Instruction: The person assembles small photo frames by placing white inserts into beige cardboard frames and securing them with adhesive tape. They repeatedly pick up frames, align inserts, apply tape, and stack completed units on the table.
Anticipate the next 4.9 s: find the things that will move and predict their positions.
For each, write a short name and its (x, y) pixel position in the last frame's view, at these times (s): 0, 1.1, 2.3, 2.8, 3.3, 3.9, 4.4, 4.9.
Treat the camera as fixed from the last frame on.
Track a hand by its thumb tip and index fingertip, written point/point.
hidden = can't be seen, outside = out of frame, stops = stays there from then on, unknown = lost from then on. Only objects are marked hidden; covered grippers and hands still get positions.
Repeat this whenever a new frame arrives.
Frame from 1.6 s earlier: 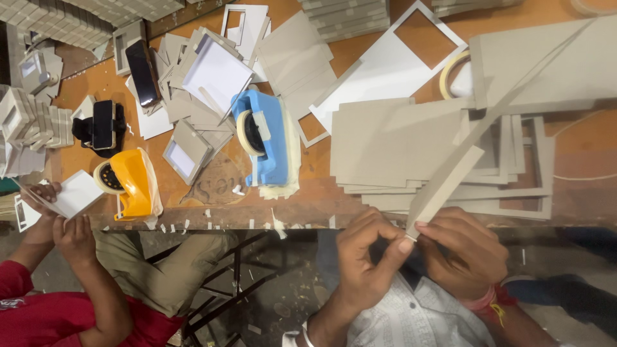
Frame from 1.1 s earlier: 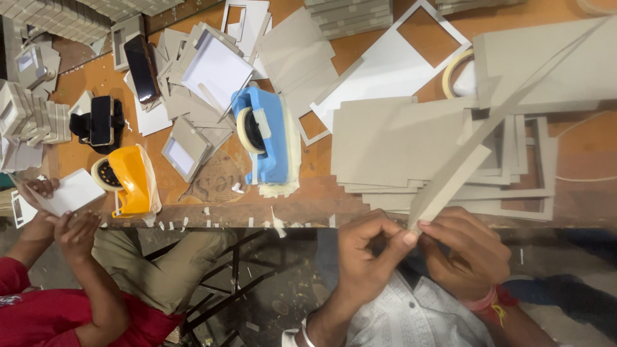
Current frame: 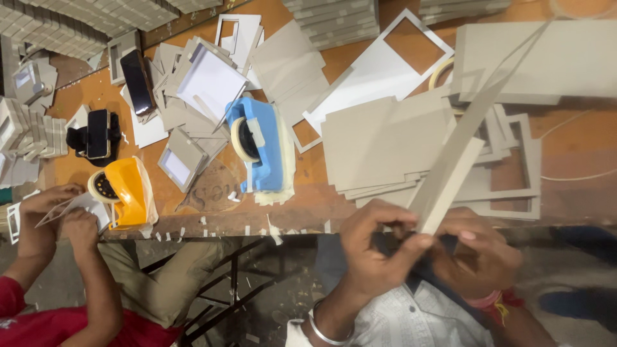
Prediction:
beige cardboard window frame: (461, 154) (425, 256) (395, 170) (395, 169) (397, 167) (394, 161) (393, 154) (390, 153)
left hand: (425, 241)/(409, 222) (399, 224)/(390, 202) (372, 205)/(363, 189) (374, 202)/(363, 187) (374, 201)/(367, 187) (367, 199)/(363, 187) (374, 194)/(365, 181) (236, 186)/(235, 179)
right hand: (420, 243)/(456, 224) (449, 232)/(454, 218) (411, 212)/(418, 195) (436, 215)/(421, 205) (432, 216)/(424, 206) (408, 198)/(405, 189) (407, 192)/(398, 184) (407, 188)/(398, 184)

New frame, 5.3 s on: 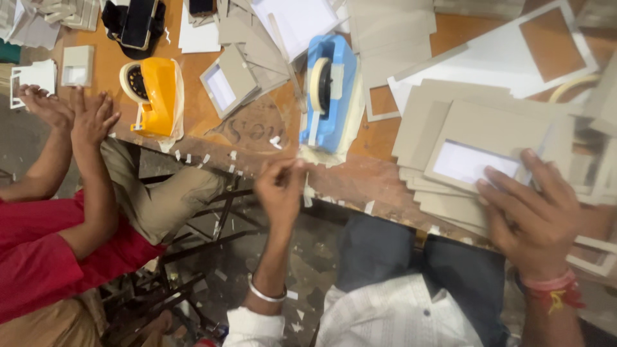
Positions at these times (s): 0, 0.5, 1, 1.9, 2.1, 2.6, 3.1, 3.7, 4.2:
beige cardboard window frame: (487, 149) (485, 144) (490, 144) (488, 168) (491, 162) (480, 135) (484, 137) (481, 138) (479, 139)
small piece of masking tape: hidden (274, 142) (385, 149) (397, 174) (391, 177) (388, 145) (384, 146) (423, 150) (432, 153)
small piece of masking tape: hidden (281, 147) (406, 146) (411, 171) (407, 170) (400, 144) (411, 152) (450, 176) (452, 179)
left hand: (300, 160)/(298, 159) (305, 158)/(278, 142) (423, 173)/(386, 141) (418, 189)/(394, 159) (418, 185)/(393, 159) (411, 161)/(384, 134) (416, 166)/(385, 137) (452, 175)/(427, 148) (454, 174)/(434, 151)
right hand: (488, 189)/(486, 181) (485, 186)/(481, 177) (485, 187)/(489, 179) (498, 215)/(514, 203) (501, 210)/(509, 201) (494, 183)/(502, 175) (495, 185)/(504, 176) (493, 184)/(500, 178) (473, 186)/(485, 174)

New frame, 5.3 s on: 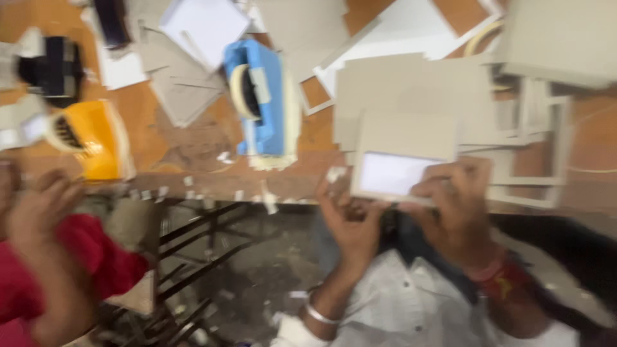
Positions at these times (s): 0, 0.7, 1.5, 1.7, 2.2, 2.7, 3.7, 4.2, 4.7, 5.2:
beige cardboard window frame: (405, 158) (394, 160) (405, 144) (410, 127) (418, 135) (409, 136) (408, 142) (398, 170) (412, 191) (411, 166)
small piece of masking tape: (335, 173) (320, 187) (364, 150) (376, 142) (382, 149) (365, 150) (403, 187) (398, 209) (410, 233) (393, 132)
left hand: (383, 204)/(331, 177) (373, 212)/(318, 178) (376, 169)/(358, 131) (373, 169)/(366, 136) (382, 169)/(374, 131) (369, 164)/(359, 130) (401, 188)/(401, 200) (399, 213)/(395, 209) (374, 222)/(375, 220) (352, 140)/(330, 114)
right hand: (400, 208)/(417, 196) (387, 211)/(405, 204) (404, 209)/(423, 138) (408, 192)/(415, 121) (429, 183)/(439, 143) (423, 181)/(433, 146) (416, 187)/(430, 155) (417, 222)/(425, 185) (415, 239)/(435, 202) (402, 245)/(428, 229)

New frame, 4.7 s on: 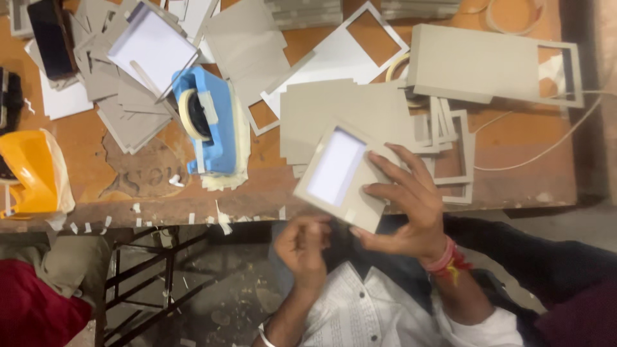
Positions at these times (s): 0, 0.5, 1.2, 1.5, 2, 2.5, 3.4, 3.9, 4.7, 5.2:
beige cardboard window frame: (347, 178) (347, 160) (346, 134) (345, 135) (347, 133) (348, 135) (349, 141) (353, 189) (371, 146) (386, 113)
small piece of masking tape: (349, 217) (328, 130) (339, 101) (339, 101) (343, 98) (344, 101) (341, 108) (354, 109) (378, 110) (390, 70)
small piece of masking tape: hidden hidden hidden hidden hidden (159, 166) (287, 164) (298, 262) (274, 153) (248, 163)
small piece of masking tape: hidden hidden hidden hidden hidden (175, 172) (329, 184) (361, 209) (341, 169) (354, 142)
left hand: (319, 216)/(321, 215) (291, 135)/(269, 113) (324, 174)/(319, 163) (191, 185)/(178, 179) (199, 171)/(200, 179) (201, 168)/(171, 162) (326, 178)/(292, 163) (357, 215)/(323, 195) (315, 174)/(277, 155) (271, 165)/(246, 161)
right hand: (354, 223)/(367, 186) (346, 234)/(365, 213) (346, 174)/(340, 135) (350, 173)/(343, 136) (350, 172)/(344, 132) (352, 172)/(344, 134) (352, 175)/(344, 137) (386, 229)/(353, 188) (358, 196)/(382, 149) (389, 161)/(401, 152)

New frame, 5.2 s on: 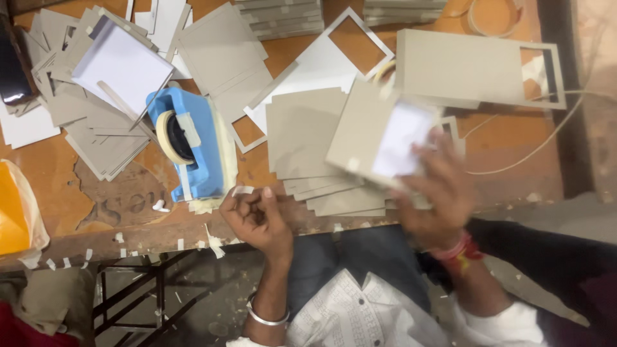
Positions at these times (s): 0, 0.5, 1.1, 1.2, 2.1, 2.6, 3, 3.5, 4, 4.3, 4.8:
beige cardboard window frame: (318, 131) (318, 131) (318, 131) (318, 131) (410, 184) (403, 167) (367, 133) (363, 122) stops
small piece of masking tape: (243, 190) (245, 188) (248, 187) (249, 191) (309, 185) (387, 284) (309, 180) (319, 199) (352, 209) (352, 203) hidden
left hand: (267, 190)/(241, 187) (269, 189)/(244, 185) (266, 188)/(248, 187) (266, 191)/(248, 190) (333, 217)/(309, 181) (376, 257)/(374, 248) (347, 202)/(304, 173) (335, 214)/(318, 193) (352, 212)/(315, 163) (352, 204)/(319, 158) (358, 196)/(327, 163)
right hand: (389, 182)/(401, 173) (463, 10)/outside (408, 172)/(406, 171) (411, 171)/(407, 171) (396, 223)/(398, 211) (410, 188)/(429, 142) (351, 214)/(370, 158) (350, 198)/(351, 171) (352, 197)/(343, 169) (347, 197)/(342, 169) (352, 212)/(351, 169)

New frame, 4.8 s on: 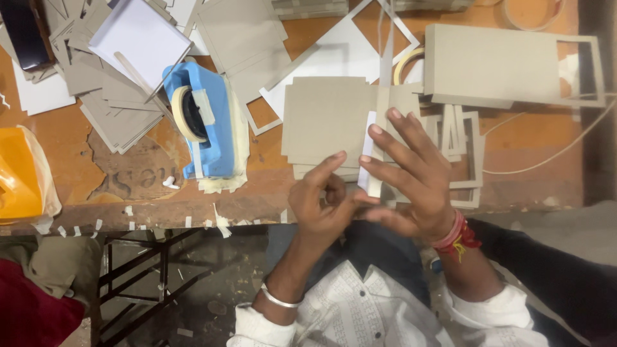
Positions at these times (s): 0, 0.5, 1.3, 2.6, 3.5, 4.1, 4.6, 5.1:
beige cardboard window frame: (382, 108) (389, 108) (366, 124) (413, 113) (407, 115) (403, 119) (407, 111) (394, 103)
small piece of masking tape: hidden hidden hidden hidden (164, 182) (310, 191) (327, 177) (329, 143)
small piece of masking tape: hidden hidden hidden hidden (201, 188) (358, 206) (363, 196) (373, 199)
left hand: (368, 187)/(339, 151) (367, 165)/(341, 135) (358, 207)/(350, 189) (178, 165)/(184, 156) (202, 189)/(155, 182) (351, 211)/(311, 185) (361, 202)/(329, 174) (361, 199)/(327, 147)
right hand: (361, 202)/(363, 158) (358, 190)/(395, 146) (377, 204)/(378, 209) (361, 199)/(368, 184) (369, 200)/(364, 184) (371, 199)/(360, 182) (366, 200)/(364, 176) (365, 202)/(370, 173)

